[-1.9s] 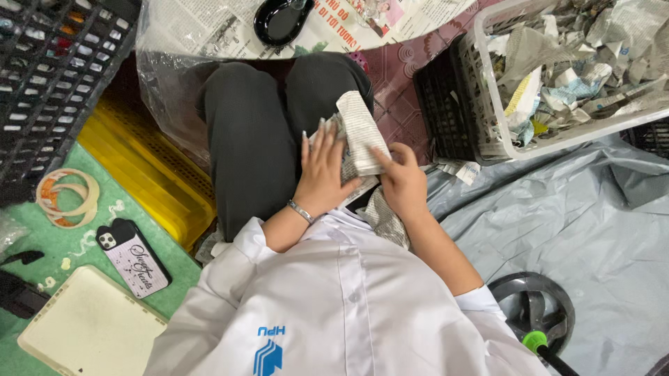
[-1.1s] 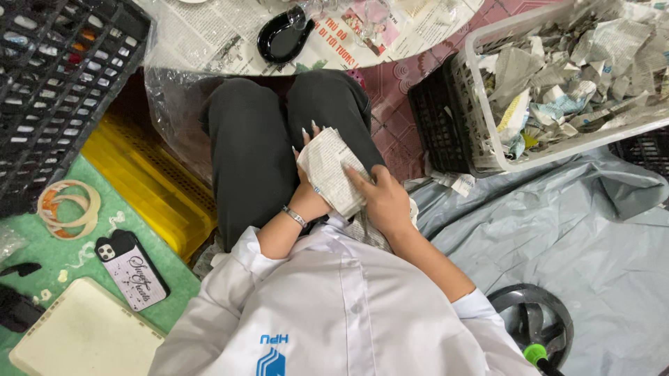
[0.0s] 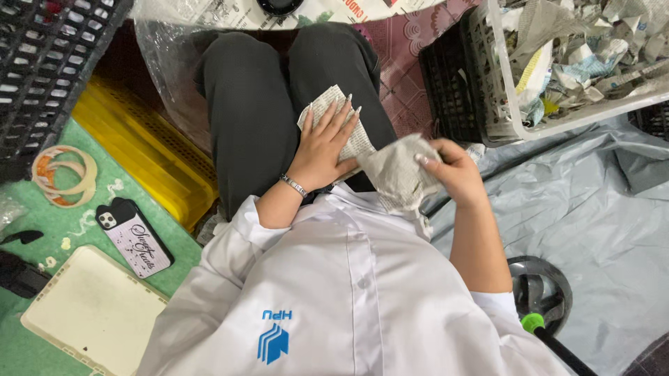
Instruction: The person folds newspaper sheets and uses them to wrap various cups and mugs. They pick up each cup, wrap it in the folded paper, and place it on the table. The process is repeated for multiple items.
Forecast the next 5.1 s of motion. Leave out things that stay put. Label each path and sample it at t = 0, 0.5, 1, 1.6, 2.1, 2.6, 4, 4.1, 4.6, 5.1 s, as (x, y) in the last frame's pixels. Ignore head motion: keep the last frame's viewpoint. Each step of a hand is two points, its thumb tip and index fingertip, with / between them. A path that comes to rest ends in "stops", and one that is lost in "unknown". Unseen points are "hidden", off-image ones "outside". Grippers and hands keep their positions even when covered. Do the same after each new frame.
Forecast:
folded stack of printed newspaper: (337, 125) (327, 108) (331, 110) (329, 106) (326, 110) (326, 109) (325, 110) (326, 109) (341, 106) (338, 121)
crumpled newspaper piece with colour photo: (401, 172) (345, 143) (358, 166) (370, 152) (370, 151) (363, 142) (364, 138) (364, 139) (370, 153) (348, 157)
left hand: (360, 164)/(356, 114) (359, 158)/(360, 128) (358, 154)/(359, 115) (352, 171)/(365, 138) (344, 188)/(346, 162) (354, 185)/(345, 113) (357, 173)/(348, 123) (359, 174)/(347, 121) (370, 175)/(377, 120) (358, 182)/(345, 134)
right hand: (423, 162)/(422, 153) (375, 174)/(388, 181) (376, 187)/(369, 184) (392, 150)/(393, 136) (374, 154)/(379, 119) (378, 177)/(368, 162) (370, 144)/(393, 118) (369, 141)/(384, 119) (393, 140)/(393, 111) (364, 143)/(341, 105)

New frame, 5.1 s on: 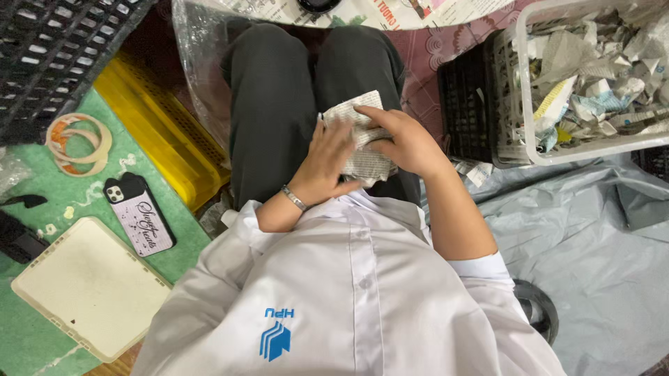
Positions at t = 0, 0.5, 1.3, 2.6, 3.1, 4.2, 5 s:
folded stack of printed newspaper: (353, 123) (358, 123) (387, 124) (347, 134) (356, 134) (352, 154) (356, 145)
left hand: (365, 185)/(359, 137) (363, 158)/(377, 127) (361, 175)/(367, 131) (333, 141)/(333, 120) (349, 143)/(350, 131) (350, 172)/(356, 163) (358, 157)/(338, 124)
right hand: (376, 148)/(359, 108) (393, 120)/(392, 103) (405, 120)/(406, 107) (363, 167)/(354, 152) (374, 169)/(372, 147) (351, 164)/(350, 138) (357, 158)/(360, 133)

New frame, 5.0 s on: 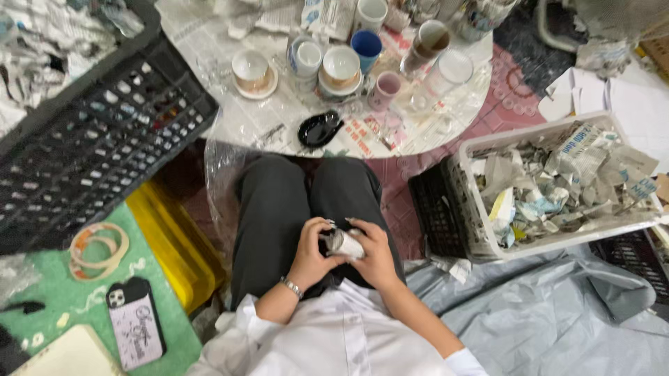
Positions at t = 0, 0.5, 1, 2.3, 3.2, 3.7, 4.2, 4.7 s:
folded stack of printed newspaper: (346, 244) (369, 164) (307, 136) (405, 10) hidden hidden hidden hidden
left hand: (348, 255)/(330, 226) (364, 168)/(357, 156) (271, 125)/(290, 122) (318, 93)/(322, 90) (332, 101)/(325, 87) (329, 102)/(321, 89) (339, 108)/(331, 98) (335, 101)/(328, 89)
right hand: (347, 256)/(349, 233) (381, 179)/(387, 166) (318, 141)/(325, 134) (398, 22)/(409, 15) (423, 22)/outside unknown

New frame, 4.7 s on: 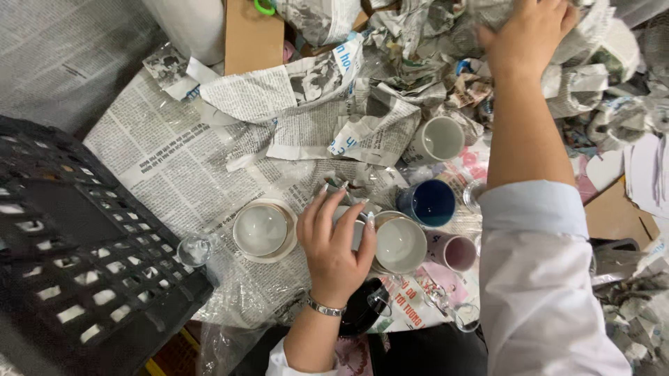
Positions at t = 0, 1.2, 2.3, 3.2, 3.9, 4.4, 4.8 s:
newspaper sheet with blue headline: (491, 19) (400, 272) (360, 251) (330, 239) (352, 259) (352, 275) (345, 270)
white cup with teal inside bottom: hidden (404, 277) (361, 255) (319, 221) (350, 250) (355, 260) (348, 257)
left hand: (366, 225)/(358, 205) (355, 300)/(350, 230) (327, 249)/(328, 205) (278, 217)/(306, 193) (310, 262)/(312, 199) (305, 265)/(308, 202) (296, 261)/(313, 206)
right hand: (480, 30)/outside (432, 255)/(411, 220) (344, 262)/(354, 239) (347, 307)/(344, 286) (342, 297)/(344, 279) (336, 263)/(381, 218) (359, 240)/(368, 210)

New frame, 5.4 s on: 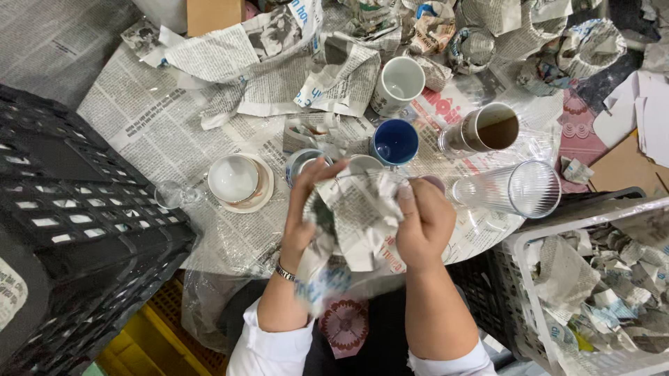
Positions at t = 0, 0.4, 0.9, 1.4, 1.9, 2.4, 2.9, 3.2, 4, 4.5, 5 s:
newspaper sheet with blue headline: (350, 225) (350, 239) (356, 213) (304, 161) (299, 144) (300, 144) (298, 148) (361, 232) (374, 331) (375, 341) (375, 352)
white cup with teal inside bottom: (343, 214) (343, 210) (363, 218) (390, 230) (412, 64) (418, 71) (409, 67) stops
left hand: (308, 219)/(324, 160) (305, 202)/(320, 171) (321, 246)/(312, 196) (268, 196)/(284, 211) (260, 187)/(276, 196) (264, 180)/(280, 185) (267, 187)/(282, 192) (330, 242)/(343, 234) (360, 348)/(377, 343) (344, 360)/(361, 342) (327, 371)/(348, 357)
right hand: (403, 192)/(402, 198) (423, 184)/(401, 171) (362, 209)/(365, 185) (398, 188)/(401, 178) (419, 51)/(433, 46) (428, 66)/(440, 56) (432, 126)/(444, 92) (404, 320)/(381, 307) (407, 346)/(402, 333) (414, 358)/(409, 348) outside/(410, 362)

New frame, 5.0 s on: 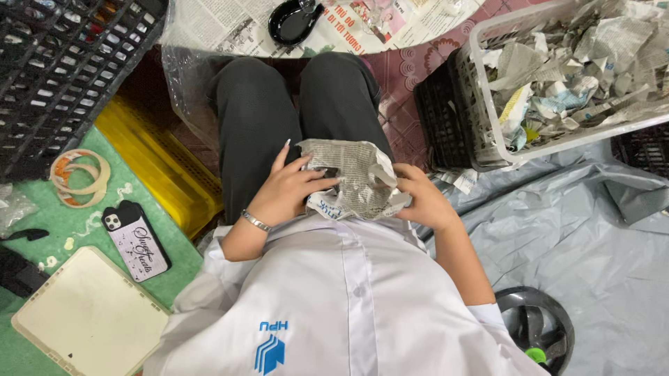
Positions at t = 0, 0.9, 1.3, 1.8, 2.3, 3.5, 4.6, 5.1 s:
newspaper sheet with blue headline: (351, 181) (358, 191) (358, 182) (361, 173) (352, 166) (356, 162) (360, 145) (364, 138)
left hand: (309, 199)/(327, 185) (313, 205)/(319, 185) (305, 176)/(301, 183) (321, 164)/(315, 174) (310, 162)/(316, 166) (366, 182)/(373, 147) (372, 167)/(365, 130) (369, 167)/(361, 128)
right hand: (390, 212)/(382, 186) (393, 212)/(389, 203) (393, 196)/(389, 188) (398, 188)/(394, 173) (386, 174)/(384, 166) (392, 165)/(388, 163) (403, 163)/(400, 150) (403, 130)/(388, 126)

